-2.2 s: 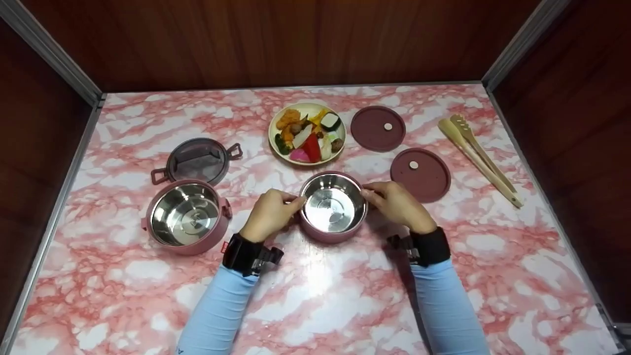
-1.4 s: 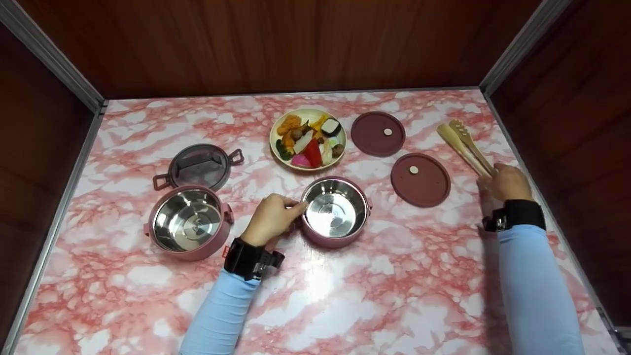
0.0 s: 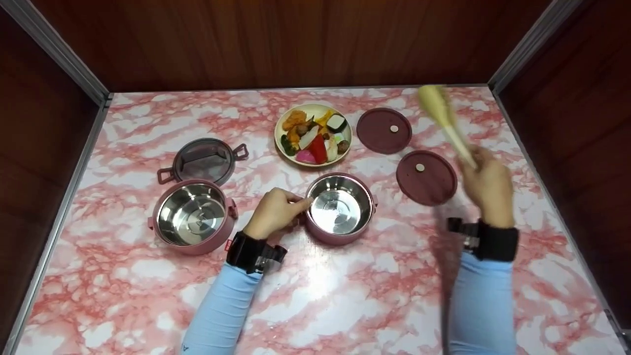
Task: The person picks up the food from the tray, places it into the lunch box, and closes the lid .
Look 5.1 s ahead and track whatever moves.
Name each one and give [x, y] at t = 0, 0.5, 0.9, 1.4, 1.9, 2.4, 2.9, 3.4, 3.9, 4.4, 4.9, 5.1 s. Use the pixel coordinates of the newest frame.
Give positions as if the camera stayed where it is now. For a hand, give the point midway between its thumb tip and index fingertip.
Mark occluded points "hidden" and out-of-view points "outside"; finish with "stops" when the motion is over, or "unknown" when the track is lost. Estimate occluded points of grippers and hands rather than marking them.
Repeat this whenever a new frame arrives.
cream serving tongs: [456, 138] [378, 162] [367, 165] [361, 165] [363, 166] [361, 168] [366, 169] [366, 168] [373, 156] [396, 177] [380, 211] [380, 209]
red tuna nigiri: [317, 149] [317, 149] [317, 149] [317, 149] [317, 149] [317, 149] [318, 147] [319, 146] [327, 132] [338, 165] [327, 221] [323, 220]
right hand: [469, 148] [390, 166] [378, 167] [372, 166] [375, 168] [373, 170] [373, 169] [374, 167] [390, 162] [417, 179] [398, 209] [397, 208]

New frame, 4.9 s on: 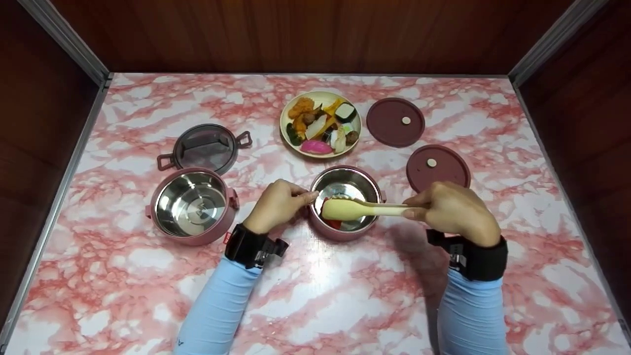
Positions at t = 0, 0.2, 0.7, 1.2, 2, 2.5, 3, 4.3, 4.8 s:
cream serving tongs: [389, 209] [389, 207] [391, 206] [402, 197] [417, 145] [402, 131] [391, 124] [379, 100] [418, 105]
right hand: [408, 207] [407, 206] [406, 207] [419, 195] [431, 149] [411, 133] [402, 127] [393, 102] [433, 113]

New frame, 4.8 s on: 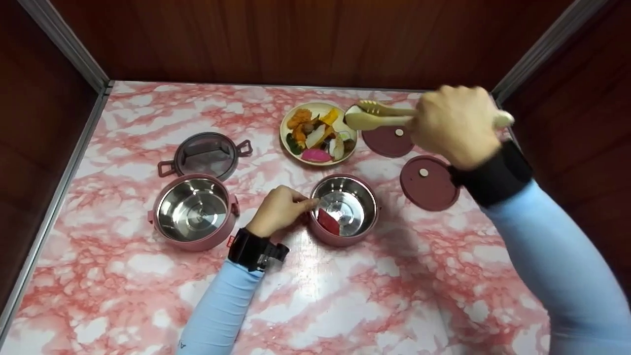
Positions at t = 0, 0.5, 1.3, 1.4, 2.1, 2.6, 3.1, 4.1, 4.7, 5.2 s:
cream serving tongs: [414, 117] [418, 188] [393, 213] [392, 212] [393, 211] [393, 211] [392, 211] [396, 199] [413, 180] [412, 182]
white-topped square sushi roll: [353, 115] [342, 172] [331, 199] stops
right hand: [427, 125] [424, 190] [398, 214] [398, 215] [396, 210] [396, 208] [399, 211] [402, 201] [425, 183] [424, 184]

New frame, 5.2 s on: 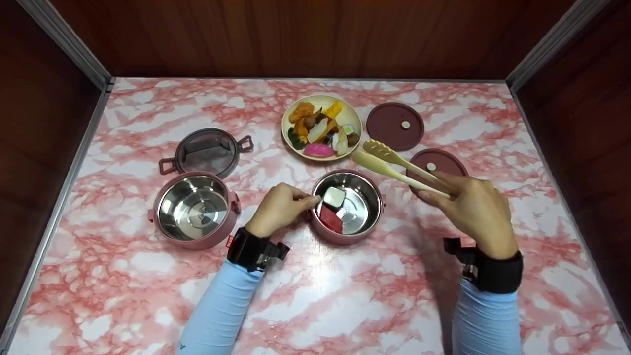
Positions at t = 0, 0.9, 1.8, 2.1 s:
cream serving tongs: [417, 177] [379, 104] [355, 100] [354, 95]
right hand: [430, 180] [384, 105] [361, 103] [361, 96]

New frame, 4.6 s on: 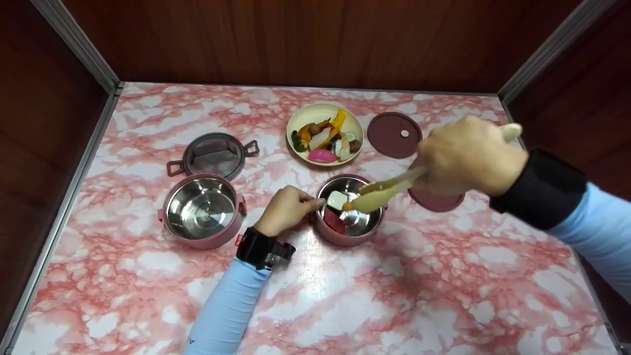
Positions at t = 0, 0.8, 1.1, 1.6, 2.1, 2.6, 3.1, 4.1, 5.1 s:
cream serving tongs: [419, 175] [404, 181] [413, 165] [426, 137] [427, 127] [407, 125] [388, 153] [380, 163] [370, 147]
orange fried chicken piece: [354, 204] [355, 227] stops
right hand: [436, 175] [418, 184] [424, 172] [421, 142] [428, 132] [411, 129] [398, 161] [390, 169] [379, 150]

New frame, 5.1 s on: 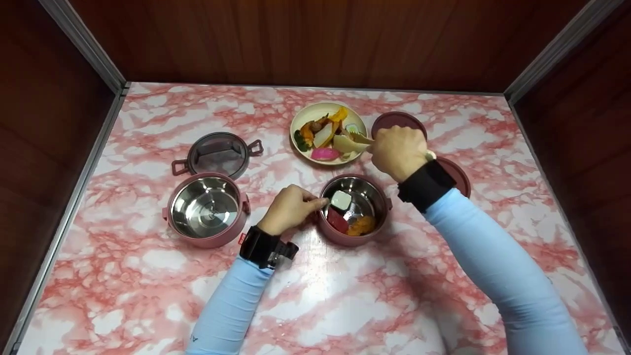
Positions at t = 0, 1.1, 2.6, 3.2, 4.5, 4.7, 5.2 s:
cream serving tongs: [374, 146] [405, 127] [422, 174] [422, 175] [417, 157] [416, 156] [414, 139]
white and pink shrimp nigiri: [345, 147] [355, 124] [357, 207] stops
right hand: [383, 149] [421, 133] [448, 172] [437, 177] [425, 159] [424, 160] [419, 139]

